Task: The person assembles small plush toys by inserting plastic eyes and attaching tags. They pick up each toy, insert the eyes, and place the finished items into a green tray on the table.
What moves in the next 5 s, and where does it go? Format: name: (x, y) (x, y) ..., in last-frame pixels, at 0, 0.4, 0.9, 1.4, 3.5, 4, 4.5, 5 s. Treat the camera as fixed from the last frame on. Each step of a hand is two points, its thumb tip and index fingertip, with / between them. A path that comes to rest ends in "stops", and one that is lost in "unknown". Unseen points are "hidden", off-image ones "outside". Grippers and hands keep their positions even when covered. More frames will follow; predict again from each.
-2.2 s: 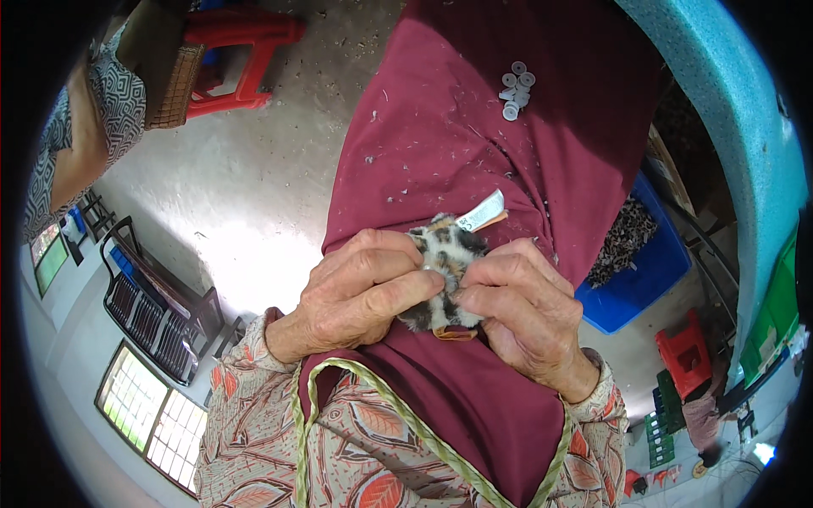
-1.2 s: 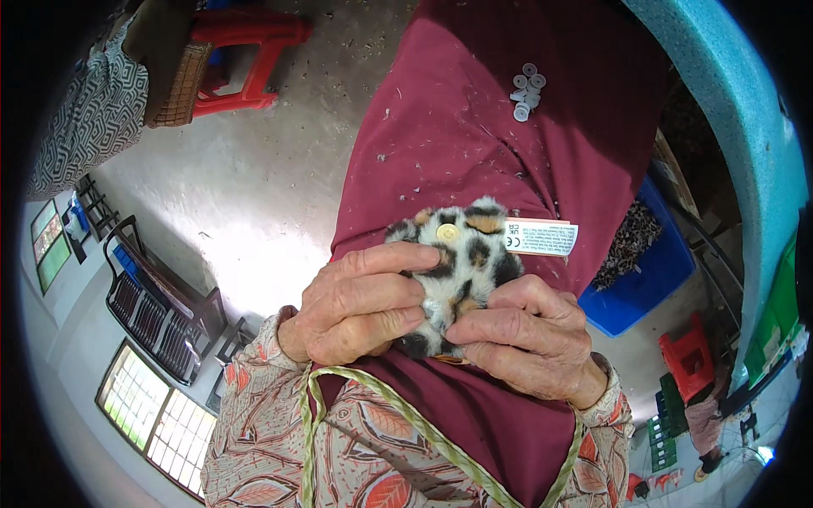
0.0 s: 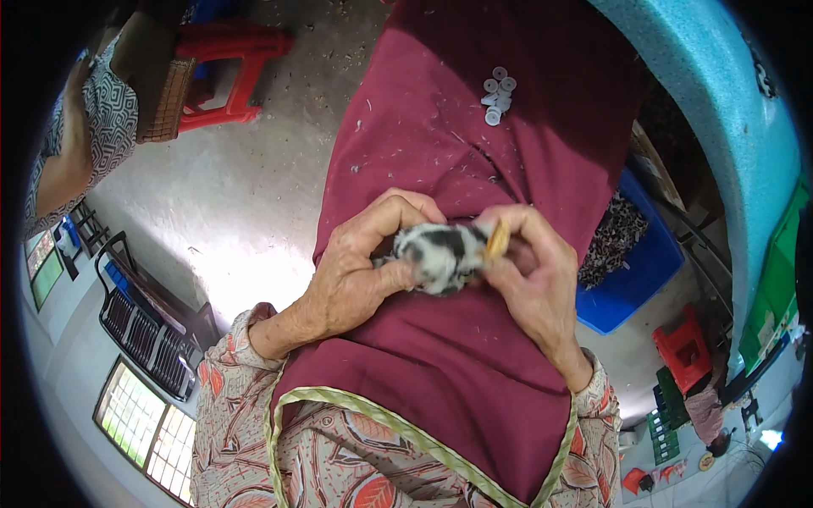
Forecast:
leopard-print plush toy: (438, 257) (447, 231) (456, 235) (462, 237) (483, 254) (494, 251) (486, 227) (481, 226)
black and yellow plastic eye: hidden (462, 241) (480, 238) (521, 189) (503, 147) (530, 142) (561, 228) (543, 240)
left hand: (439, 272)/(425, 243) (451, 231)/(445, 196) (461, 212)/(463, 198) (462, 224)/(475, 214) (493, 232)/(503, 229) (505, 230)/(515, 216) (485, 195)/(495, 191) (483, 191)/(493, 194)
right hand: (472, 265)/(483, 235) (471, 254)/(481, 218) (484, 252)/(488, 222) (514, 190)/(521, 182) (497, 152)/(504, 145) (525, 147)/(535, 138) (552, 241)/(558, 212) (541, 248)/(541, 221)

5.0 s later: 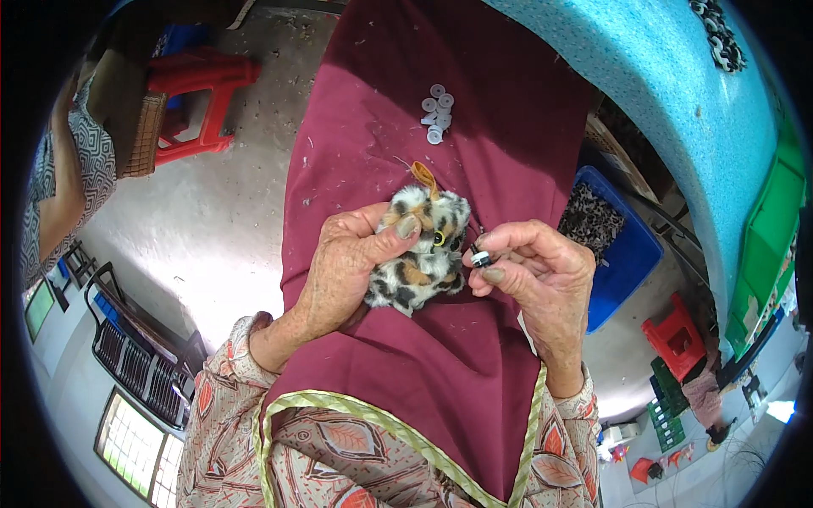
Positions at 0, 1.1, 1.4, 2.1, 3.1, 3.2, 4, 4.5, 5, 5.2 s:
leopard-print plush toy: (418, 250) (413, 259) (422, 262) (416, 299) (393, 308) (392, 308) (386, 313) (393, 322) stops
left hand: (414, 217)/(431, 217) (432, 298)/(406, 266) (432, 306)/(399, 269) (400, 298)/(410, 272) (352, 340)/(364, 326) (351, 340)/(362, 325) (366, 346)/(364, 351) (356, 356)/(368, 360) (361, 362)/(358, 370) (369, 377)/(362, 377)
right hand: (479, 266)/(477, 239) (441, 279)/(440, 263) (437, 286)/(438, 278) (434, 307)/(438, 280) (422, 345)/(406, 341) (422, 348)/(406, 345) (420, 366)/(412, 374) (418, 370)/(413, 377) (424, 372)/(422, 378) (428, 371)/(424, 375)

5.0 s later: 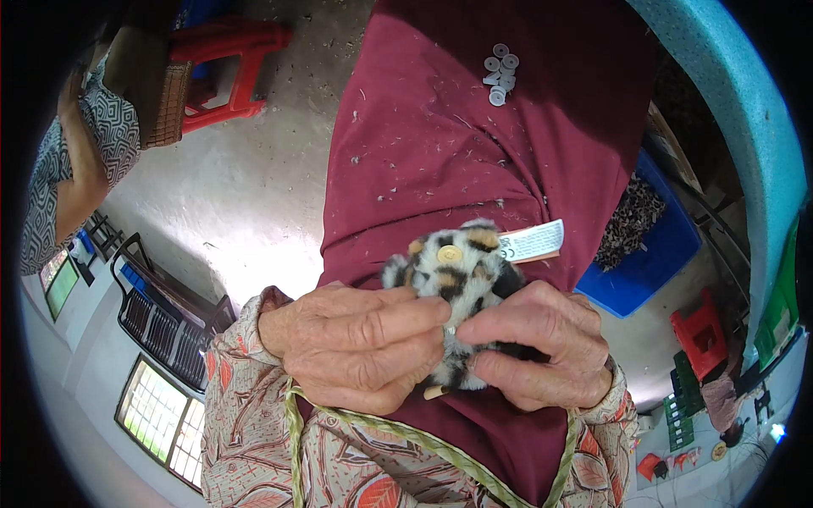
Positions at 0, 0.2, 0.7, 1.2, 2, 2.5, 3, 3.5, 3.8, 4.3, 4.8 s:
leopard-print plush toy: (460, 298) (453, 296) (456, 302) (456, 298) (456, 311) (463, 237) (464, 243) (468, 238) (476, 247) (486, 263) (492, 266)
black and yellow plastic eye: hidden hidden hidden hidden hidden (485, 242) (488, 240) (506, 252) (519, 198) (503, 155) (507, 143)
left hand: (417, 341)/(415, 350) (424, 356)/(417, 357) (424, 345)/(420, 346) (420, 335)/(430, 324) (431, 323)/(429, 308) (467, 239)/(458, 193) (471, 204)/(482, 185) (467, 200)/(480, 190) (485, 234)/(497, 199) (489, 295)/(514, 230) (484, 295)/(515, 240)
right hand: (484, 353)/(485, 361) (488, 352)/(486, 357) (486, 365)/(482, 364) (482, 365)/(481, 364) (480, 361)/(489, 357) (510, 263)/(513, 233) (492, 262)/(507, 209) (512, 259)/(517, 230) (505, 209)/(512, 186) (489, 166)/(511, 155) (496, 150)/(519, 147)

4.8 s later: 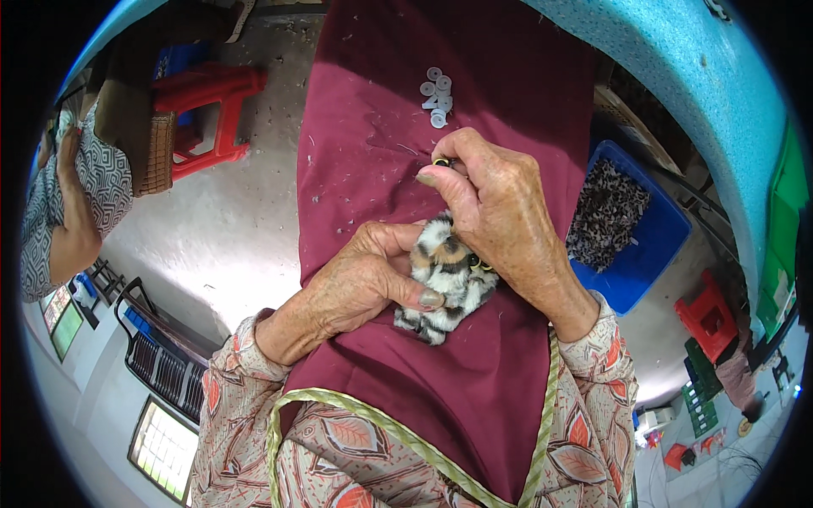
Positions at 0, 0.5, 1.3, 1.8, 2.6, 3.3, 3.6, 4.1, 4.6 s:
leopard-print plush toy: (443, 279) (453, 270) (452, 271) (448, 239) (447, 239) (445, 242) (448, 244) (441, 236) (437, 243)
black and yellow plastic eye: (442, 163) (449, 151) (459, 144) (551, 198) (500, 246) (471, 255) (473, 256) hidden hidden
left hand: (437, 308)/(465, 253) (455, 261)/(467, 240) (450, 243)/(468, 228) (434, 225)/(456, 202) (432, 216)/(455, 203) (441, 232)/(455, 212) (441, 238)/(453, 216) (457, 280)/(431, 241) (443, 280)/(411, 246)
right hand: (432, 171)/(454, 165) (440, 155)/(454, 144) (447, 144)/(458, 141) (538, 220)/(549, 184) (506, 250)/(501, 221) (486, 251)/(484, 216) (485, 253)/(483, 219) (473, 251)/(473, 224) (467, 259)/(467, 256)

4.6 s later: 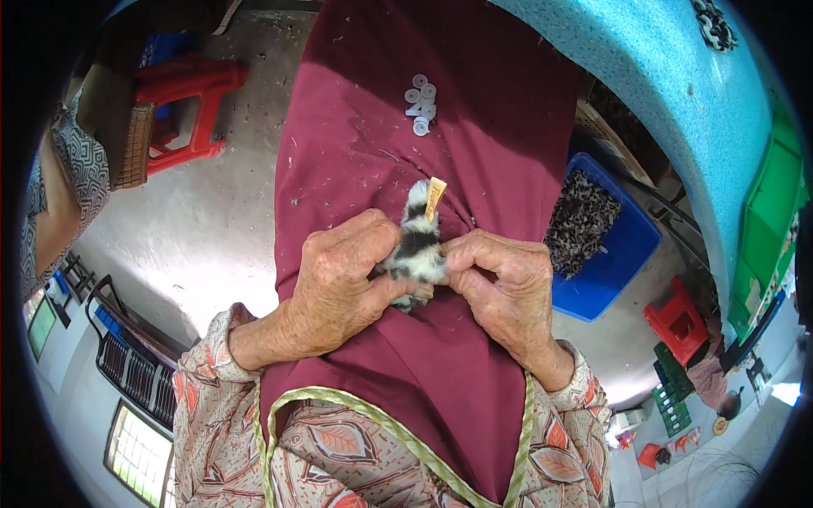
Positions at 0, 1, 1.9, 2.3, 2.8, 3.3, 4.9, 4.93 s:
leopard-print plush toy: (417, 251) (410, 330) (366, 321) (375, 338) (391, 357) (398, 352) (388, 327) (386, 327)
left hand: (421, 287)/(391, 254) (380, 335)/(399, 317) (370, 305)/(347, 298) (345, 318)/(366, 306) (359, 354)/(365, 351) (376, 337)/(377, 332) (367, 307)/(371, 306) (367, 308)/(371, 306)
right hand: (445, 267)/(446, 264) (433, 368)/(423, 357) (406, 353)/(396, 352) (408, 379)/(408, 373) (401, 335)/(401, 322) (386, 307)/(383, 296) (387, 283)/(380, 277) (388, 285)/(380, 279)

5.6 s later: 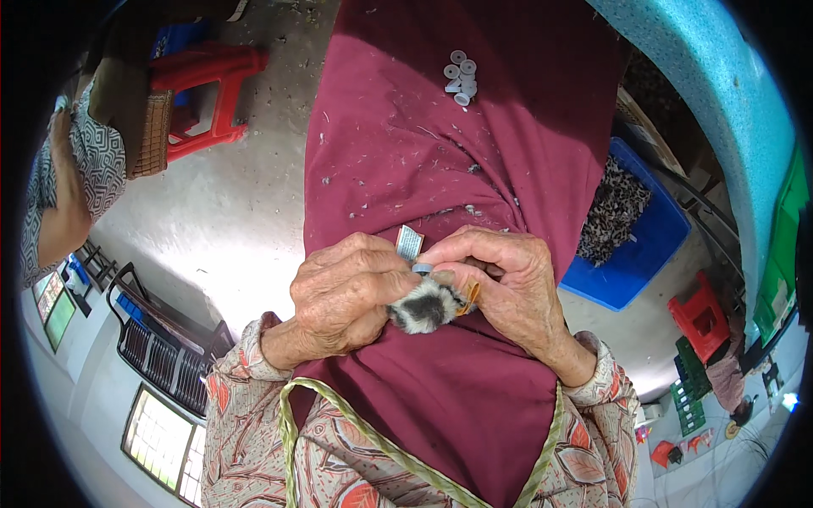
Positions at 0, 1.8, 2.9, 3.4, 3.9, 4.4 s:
leopard-print plush toy: (427, 305) (492, 315) (801, 243) hidden hidden hidden
leopard-print plush toy: hidden hidden hidden (769, 247) hidden (731, 209)
left hand: (392, 282)/(410, 275) (480, 305)/(486, 291) unknown
right hand: (435, 270)/(427, 261) (510, 204)/(503, 206) unknown

